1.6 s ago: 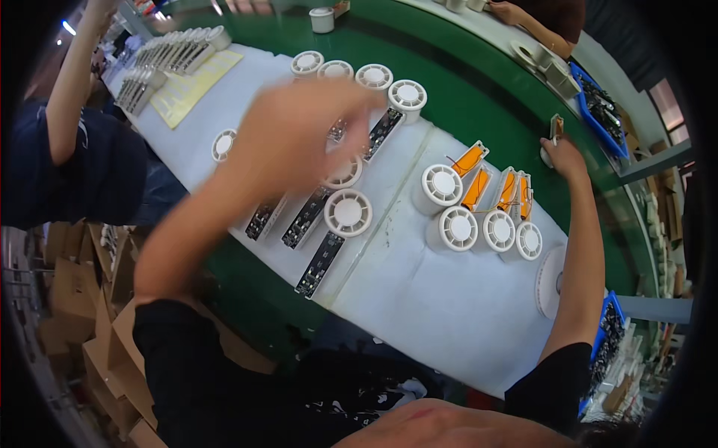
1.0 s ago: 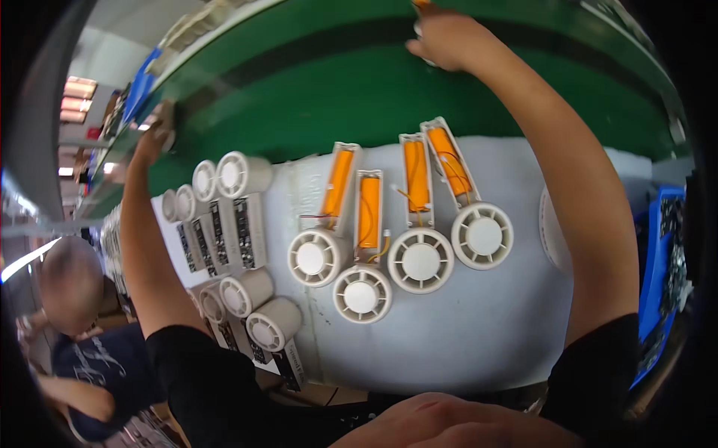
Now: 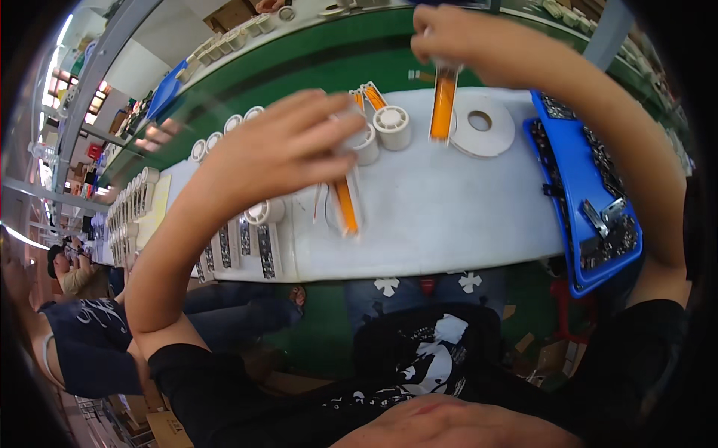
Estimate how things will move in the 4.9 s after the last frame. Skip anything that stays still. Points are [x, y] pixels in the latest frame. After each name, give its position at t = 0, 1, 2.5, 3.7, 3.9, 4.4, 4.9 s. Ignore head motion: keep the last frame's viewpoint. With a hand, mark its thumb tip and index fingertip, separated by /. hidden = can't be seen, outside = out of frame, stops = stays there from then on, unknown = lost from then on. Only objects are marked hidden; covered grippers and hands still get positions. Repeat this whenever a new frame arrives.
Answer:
white handheld fan with orange battery: [328, 152] [328, 152] [328, 152] [328, 152] [328, 152] [350, 135] [489, 159]
white handheld fan with orange battery: [358, 126] [358, 126] [356, 124] [431, 214] stops
white handheld fan with orange battery: [387, 115] [374, 114] [386, 217] stops
white handheld fan with orange battery: [445, 78] [352, 224] stops
white handheld fan with orange battery: [340, 179] [319, 234] [313, 230] [316, 229] stops
left hand: [320, 147]/[346, 145] [318, 222]/[332, 216] [324, 216]/[304, 187] stops
right hand: [453, 70]/[437, 54] [388, 164]/[353, 150] [359, 155]/[363, 113] [455, 192]/[442, 200] [400, 126]/[381, 119] [341, 137]/[357, 120] [524, 136]/[496, 144]

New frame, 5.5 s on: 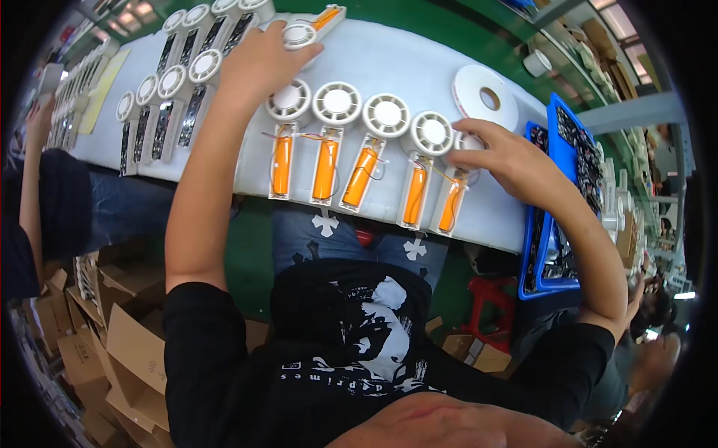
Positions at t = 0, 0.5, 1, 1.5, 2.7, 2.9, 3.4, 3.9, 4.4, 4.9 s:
white handheld fan with orange battery: [305, 32] [439, 13] [503, 187] [503, 172] stops
roll of white foam tape: [486, 99] [486, 99] [486, 99] [489, 100] [408, 89] [427, 101] [358, 93] [401, 134] [394, 123] [411, 133]
left hand: [313, 43]/[275, 27] [391, 5]/outside [472, 151]/[493, 172] [471, 118]/[500, 113] [432, 165]/[463, 91] [451, 176]/[479, 101] [362, 124]/[341, 38] [440, 202]/[376, 89] [430, 190]/[383, 83] [430, 211]/[455, 117]
right hand: [490, 160]/[457, 159] [589, 237]/[591, 217] [573, 266]/[575, 264] [559, 262]/[567, 259] [463, 161]/[496, 132] [476, 177]/[517, 145] [540, 256]/[592, 243] [491, 240]/[496, 206] [493, 228]/[498, 210] [471, 220]/[491, 200]

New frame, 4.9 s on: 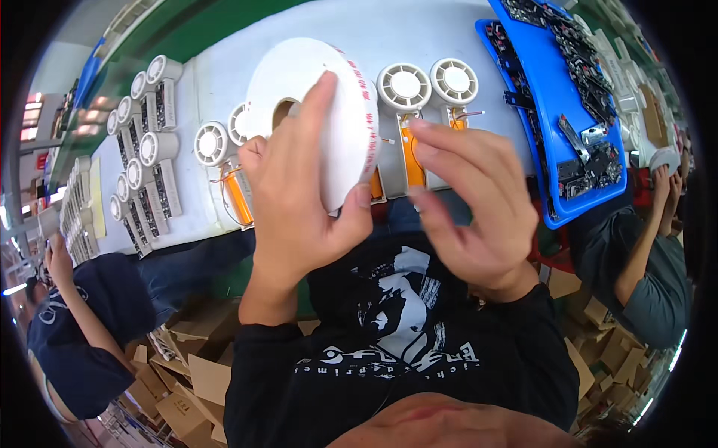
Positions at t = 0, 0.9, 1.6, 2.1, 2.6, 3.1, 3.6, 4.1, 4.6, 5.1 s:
roll of white foam tape: [309, 118] [263, 145] [267, 158] [260, 165] [270, 154] [238, 144] [175, 175] [188, 196] [192, 198] [210, 182]
left hand: [366, 187]/[325, 80] [275, 181]/[241, 90] [291, 226]/[254, 102] [295, 225]/[252, 100] [314, 199]/[250, 94] [319, 185]/[246, 96] [186, 217]/[185, 127] [198, 223]/[195, 139] [210, 222]/[198, 136] [287, 204]/[220, 132]
right hand: [418, 177]/[419, 149] [465, 176]/[480, 126] [432, 185]/[408, 164] [427, 180]/[414, 163] [425, 180]/[412, 156] [359, 190]/[328, 153] [399, 193]/[382, 138] [390, 189]/[362, 168] [396, 185]/[384, 173] [352, 193]/[321, 174]

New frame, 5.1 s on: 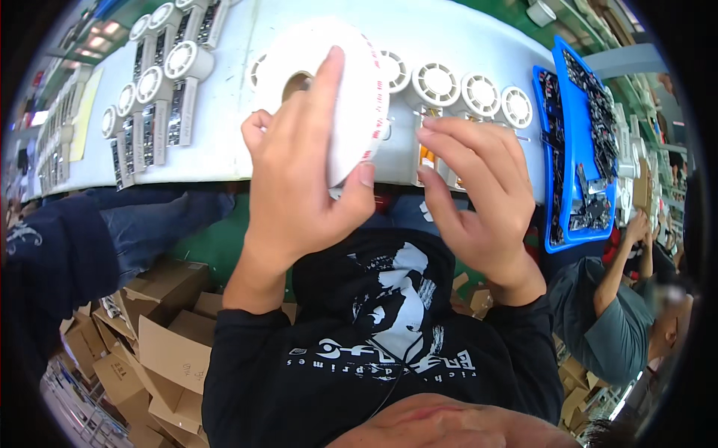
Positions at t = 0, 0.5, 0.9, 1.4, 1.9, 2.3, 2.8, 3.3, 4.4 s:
roll of white foam tape: [323, 95] [288, 96] [229, 101] [236, 117] [251, 106] [249, 100] [240, 106] [216, 121] [244, 117]
left hand: [365, 159]/[331, 55] [343, 157]/[301, 55] [197, 161]/[204, 73] [223, 159]/[222, 71] [258, 147]/[234, 60] [311, 154]/[255, 63] [284, 165]/[240, 69] [208, 163]/[207, 80] [246, 151]/[225, 74]
right hand: [429, 170]/[423, 140] [367, 161]/[372, 85] [382, 163]/[369, 94] [378, 163]/[359, 128] [384, 162]/[374, 145] [340, 154]/[308, 111] [312, 167]/[290, 100] [335, 154]/[312, 101] [353, 158]/[344, 145]

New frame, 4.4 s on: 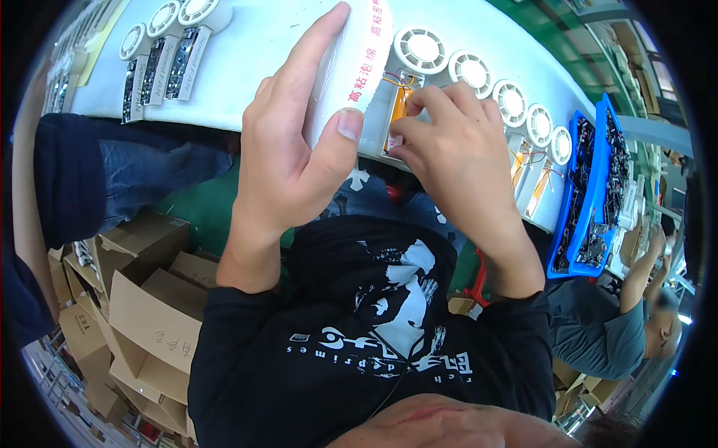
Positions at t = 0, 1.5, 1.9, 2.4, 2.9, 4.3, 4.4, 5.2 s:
roll of white foam tape: [350, 67] [240, 53] [271, 57] [276, 60] outside outside outside outside
left hand: [352, 107]/[331, 14] [214, 84]/[244, 15] [265, 79]/[266, 29] [277, 56]/[265, 21] [361, 30]/outside outside outside outside
right hand: [411, 147]/[409, 132] [438, 131]/[512, 23] [363, 119]/[344, 64] [355, 120]/[340, 74] [349, 130]/[357, 125] outside outside outside

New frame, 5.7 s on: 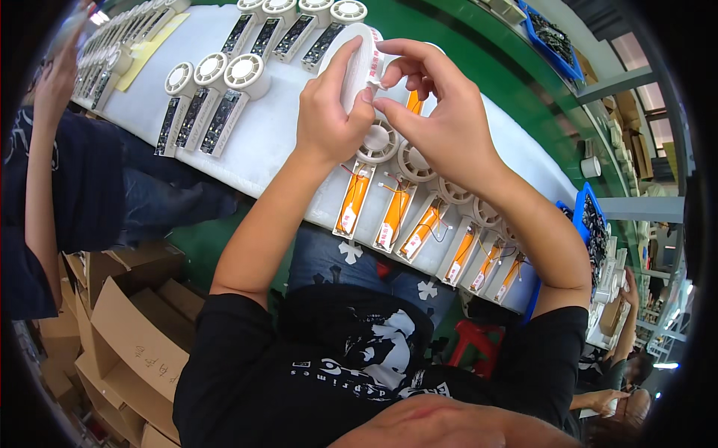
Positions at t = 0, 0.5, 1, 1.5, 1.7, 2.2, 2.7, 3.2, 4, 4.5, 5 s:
roll of white foam tape: [353, 67] [377, 67] [356, 58] [356, 59] [357, 61] [467, 26] [464, 38] [459, 40] [430, 33] [423, 20] [431, 23]
white handheld fan with orange battery: [590, 165] [590, 165] [590, 165] [590, 165] [590, 165] [590, 165] [567, 135] [478, 112] [478, 102] stops
left hand: [369, 91]/[359, 41] [362, 83]/[373, 50] [349, 84]/[349, 37] [353, 86]/[353, 39] [354, 87]/[353, 39] [453, 35]/outside [479, 65]/[474, 6] [480, 56]/[466, 1] [459, 46]/outside [422, 5]/outside [449, 20]/outside
right hand: [384, 97]/[382, 48] [411, 98]/[407, 69] [420, 105]/[422, 85] [415, 114]/[420, 104] [416, 111]/[421, 100] [449, 87]/[457, 83] [565, 115]/[575, 127] [495, 109]/[475, 74] [481, 59]/[510, 30] [504, 61]/[523, 23] [467, 134]/[473, 119]

